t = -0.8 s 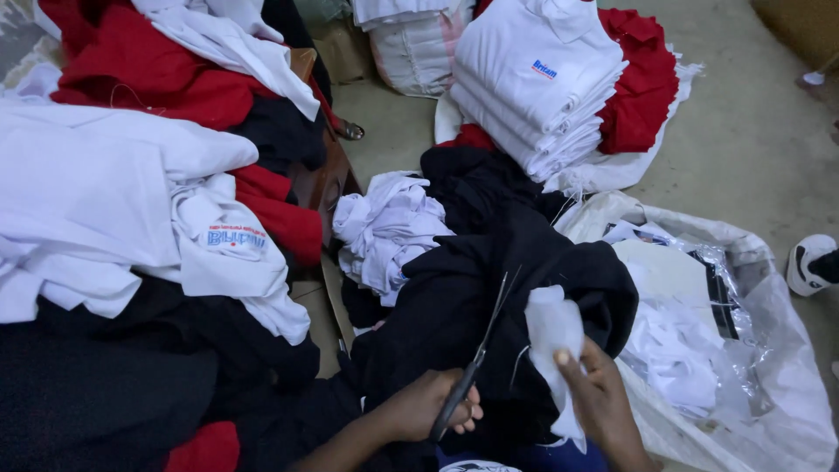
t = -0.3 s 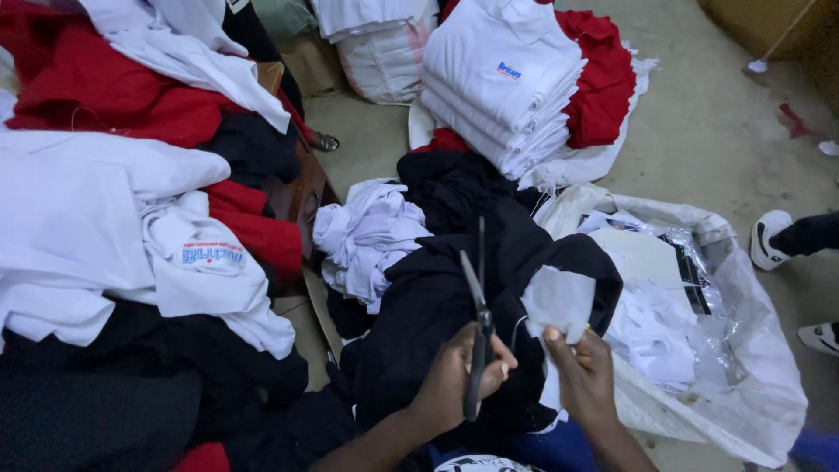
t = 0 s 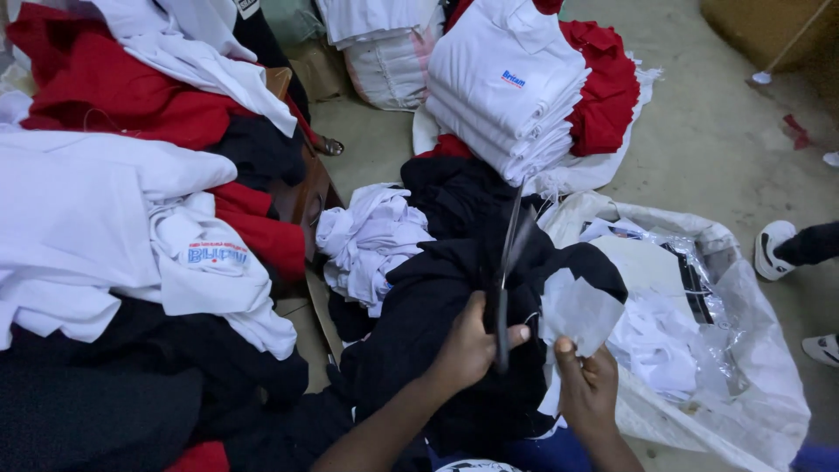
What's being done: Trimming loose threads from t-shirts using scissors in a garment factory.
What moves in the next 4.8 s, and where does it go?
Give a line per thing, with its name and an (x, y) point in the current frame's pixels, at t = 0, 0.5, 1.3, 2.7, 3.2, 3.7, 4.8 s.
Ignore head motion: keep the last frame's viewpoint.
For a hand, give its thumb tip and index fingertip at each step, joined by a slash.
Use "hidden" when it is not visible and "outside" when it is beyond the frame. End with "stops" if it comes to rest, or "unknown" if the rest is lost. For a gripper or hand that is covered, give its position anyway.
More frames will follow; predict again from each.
black-handled scissors: (502, 282) (432, 290) (469, 291) (462, 378) (449, 391) (453, 407) (464, 384)
left hand: (524, 333)/(511, 311) (464, 331)/(454, 324) (494, 364)/(493, 356) (430, 410)/(431, 401) (406, 417)/(407, 411) (416, 445)/(414, 449) (418, 417)/(422, 409)
right hand: (561, 339)/(575, 373) (540, 323)/(518, 320) (547, 348)/(586, 381) (520, 378)/(522, 371) (555, 360)/(571, 376) (518, 401)/(526, 417) (519, 393)/(527, 381)

